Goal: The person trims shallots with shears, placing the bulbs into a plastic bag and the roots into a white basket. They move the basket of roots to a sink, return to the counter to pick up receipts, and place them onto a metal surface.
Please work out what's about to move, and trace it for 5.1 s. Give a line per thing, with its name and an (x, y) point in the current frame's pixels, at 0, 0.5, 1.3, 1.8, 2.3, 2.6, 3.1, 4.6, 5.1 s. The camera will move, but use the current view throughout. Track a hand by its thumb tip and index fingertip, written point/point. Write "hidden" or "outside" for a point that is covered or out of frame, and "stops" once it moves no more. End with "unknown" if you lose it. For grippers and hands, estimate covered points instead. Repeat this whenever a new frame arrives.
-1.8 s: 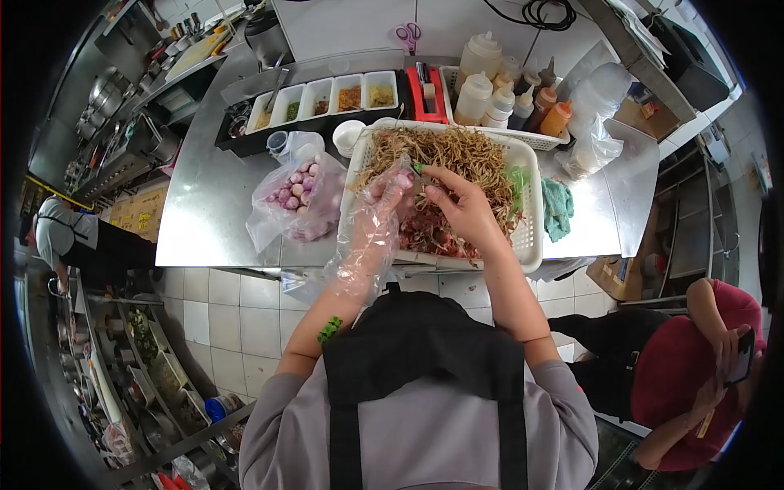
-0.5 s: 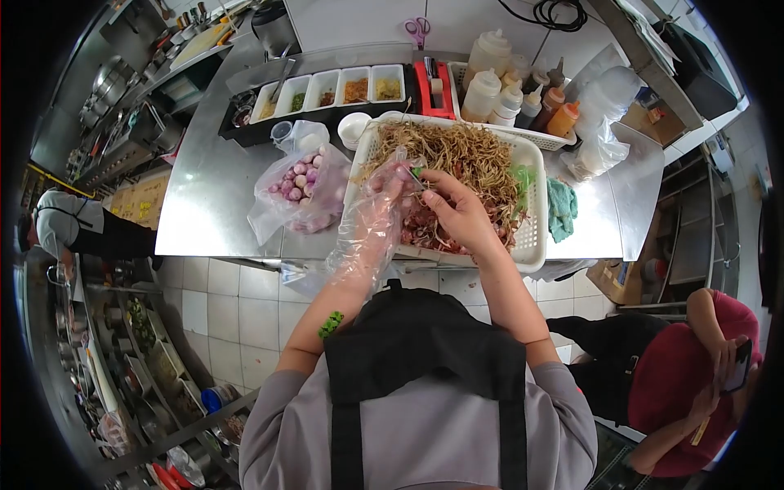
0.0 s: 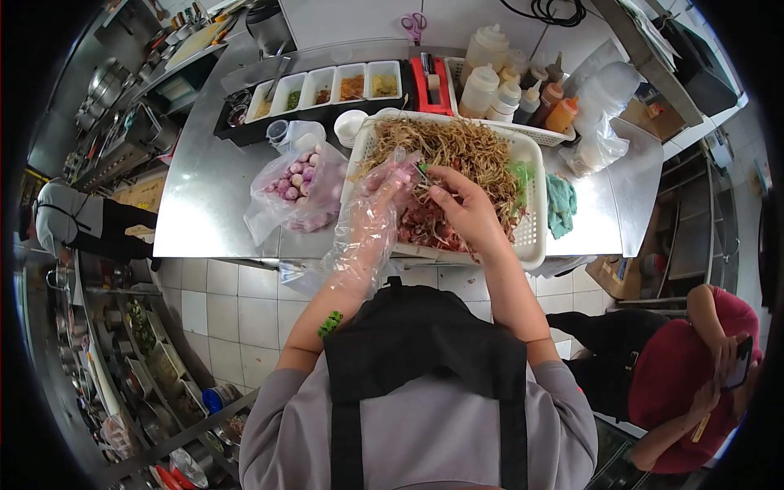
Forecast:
small knife with dark handle: (431, 183) (428, 188) (419, 188) (424, 189) (427, 188) (429, 185) (437, 184) (435, 184) (454, 182)
right hand: (431, 191)/(427, 174) (426, 202)/(422, 175) (420, 200)/(413, 177) (425, 192)/(416, 174) (431, 191)/(414, 179) (428, 195)/(417, 173) (438, 192)/(430, 173) (434, 195)/(423, 169) (454, 188)/(439, 164)

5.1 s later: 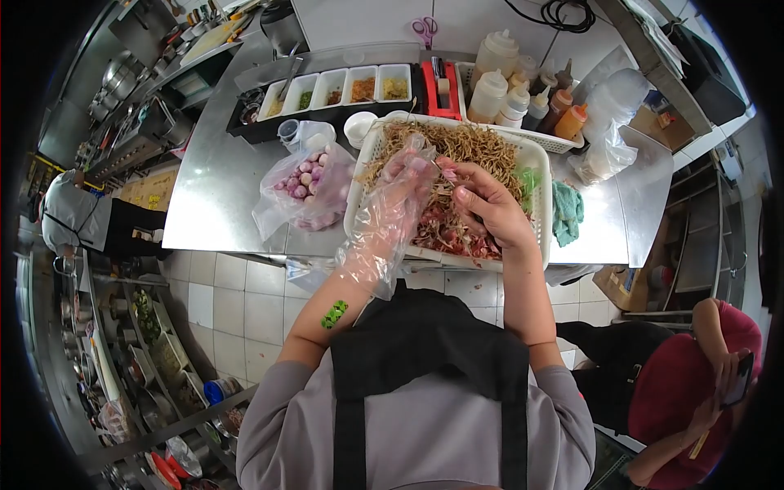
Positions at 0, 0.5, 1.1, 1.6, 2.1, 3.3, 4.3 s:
small knife with dark handle: (457, 185) (490, 184) (546, 208) (525, 217) (464, 213) (464, 190) (435, 191)
small purple shallot: (420, 163) (304, 146) hidden hidden hidden hidden hidden
shallot with reddish skin: hidden hidden hidden hidden (420, 205) (423, 180) (417, 189)
left hand: (414, 170)/(413, 152) (309, 145)/(310, 138) (312, 162)/(300, 150) (461, 238)/(448, 226) (429, 210)/(420, 200) (413, 174)/(422, 169) (415, 183)/(417, 170)
right hand: (457, 191)/(443, 167) (488, 194)/(479, 169) (536, 210)/(544, 206) (532, 222)/(527, 210) (475, 225)/(464, 198) (467, 201)/(467, 180) (431, 197)/(433, 177)

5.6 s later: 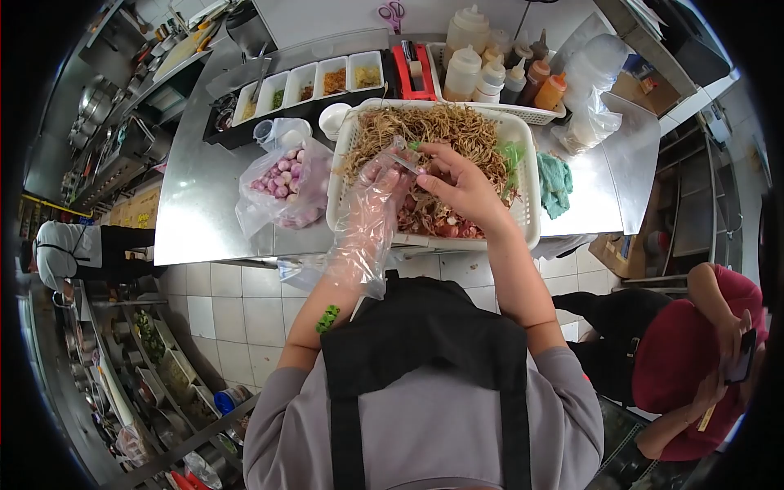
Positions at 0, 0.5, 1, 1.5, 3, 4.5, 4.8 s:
left hand: (391, 166)/(395, 151) (396, 171)/(399, 162) (403, 171)/(407, 158) (404, 170)/(403, 155) (386, 170)/(388, 158) (385, 167)/(393, 160) (386, 170)/(390, 167)
right hand: (421, 180)/(418, 155) (412, 184)/(408, 160) (426, 167)/(416, 164) (426, 163)/(421, 162) (414, 189)/(406, 165) (426, 175)/(422, 157) (419, 183)/(415, 163)

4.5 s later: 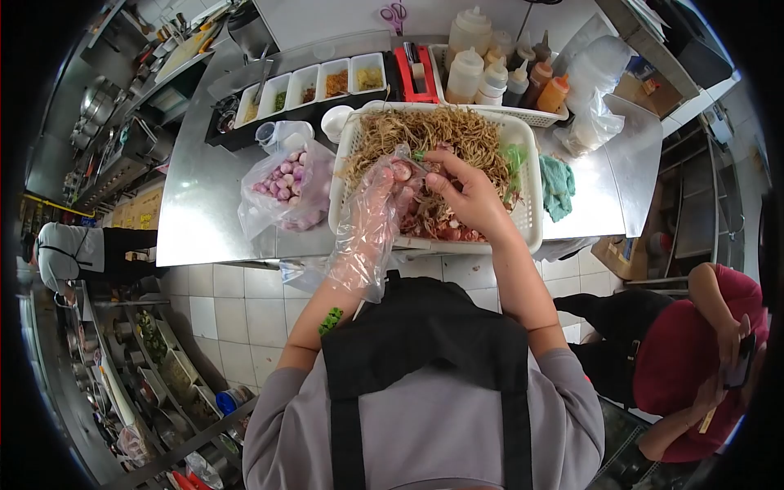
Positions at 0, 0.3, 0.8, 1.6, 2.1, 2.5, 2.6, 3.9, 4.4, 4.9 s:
small knife with dark handle: (431, 174) (422, 180) (430, 175) (426, 181) (424, 178) (430, 173) (437, 172) (446, 167) (416, 180) (426, 176)
left hand: (387, 171)/(396, 164) (388, 174)/(393, 171) (401, 176)/(404, 162) (399, 179)/(402, 168) (398, 177)/(401, 174) (406, 177)/(406, 160) (402, 176)/(403, 160) (388, 171)/(392, 155) (384, 171)/(386, 166) (396, 172)/(396, 161)
right hand: (428, 179)/(425, 161) (422, 188)/(417, 167) (427, 180)/(421, 174) (424, 191)/(419, 171) (422, 186)/(420, 168) (429, 181)/(424, 170) (433, 178)/(428, 162) (447, 174)/(444, 156) (415, 190)/(410, 164) (426, 179)/(420, 166)

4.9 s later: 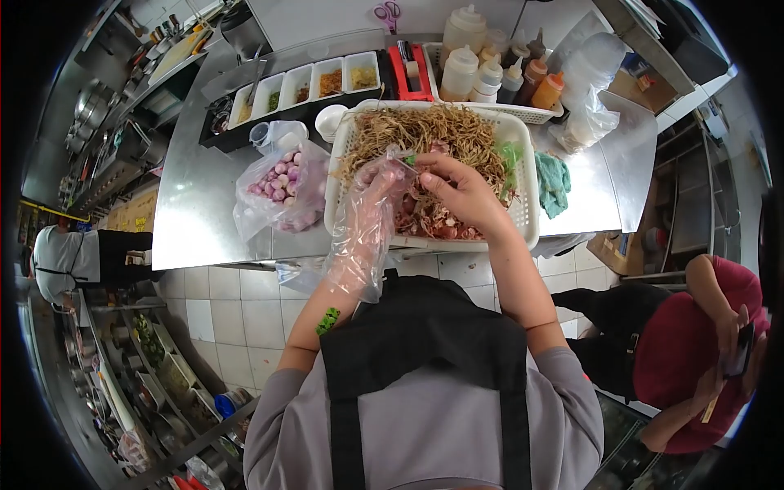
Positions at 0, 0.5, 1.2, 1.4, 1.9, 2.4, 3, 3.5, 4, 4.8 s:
small knife with dark handle: (421, 174) (421, 182) (436, 172) (441, 166) (420, 180) (427, 176) (424, 182) (426, 180) (430, 171) (413, 179)
left hand: (391, 171)/(391, 160) (387, 175)/(390, 163) (393, 179)/(398, 158) (387, 176)/(393, 154) (397, 175)/(396, 158) (393, 174)/(393, 158) (390, 177)/(390, 163) (404, 182)/(400, 170) (393, 182)/(392, 165) (388, 171)/(388, 154)
right hand: (422, 178)/(416, 164) (424, 190)/(416, 166) (433, 175)/(426, 164) (438, 171)/(436, 152) (423, 191)/(417, 166) (426, 180)/(416, 171) (428, 190)/(422, 166) (427, 189)/(422, 171) (427, 177)/(422, 163) (415, 193)/(408, 171)

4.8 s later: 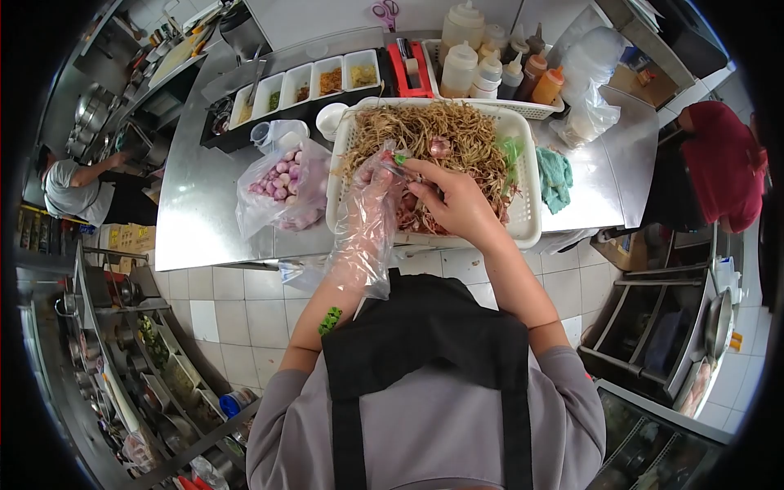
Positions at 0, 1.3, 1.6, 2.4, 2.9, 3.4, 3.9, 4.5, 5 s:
small knife with dark handle: (413, 175) (414, 176) (421, 177) (432, 182) (430, 178) (425, 176) (424, 171) (404, 171) (424, 163)
shallot with reddish skin: (391, 168) (392, 171) (399, 172) (407, 176) (407, 173) (403, 174) (394, 164) (385, 165) (394, 168)
left hand: (388, 168)/(388, 151) (390, 168)/(391, 159) (398, 174)/(401, 161) (404, 181)/(400, 168) (405, 175)/(398, 154) (399, 172)/(401, 162) (377, 164)/(388, 154) (376, 163)/(383, 150) (385, 176)/(391, 159)
right hand: (415, 189)/(408, 167) (419, 187)/(415, 167) (423, 186)/(419, 167) (437, 194)/(427, 166) (430, 191)/(423, 171) (429, 184)/(421, 169) (423, 181)/(418, 152) (405, 181)/(397, 158) (422, 172)/(412, 166)

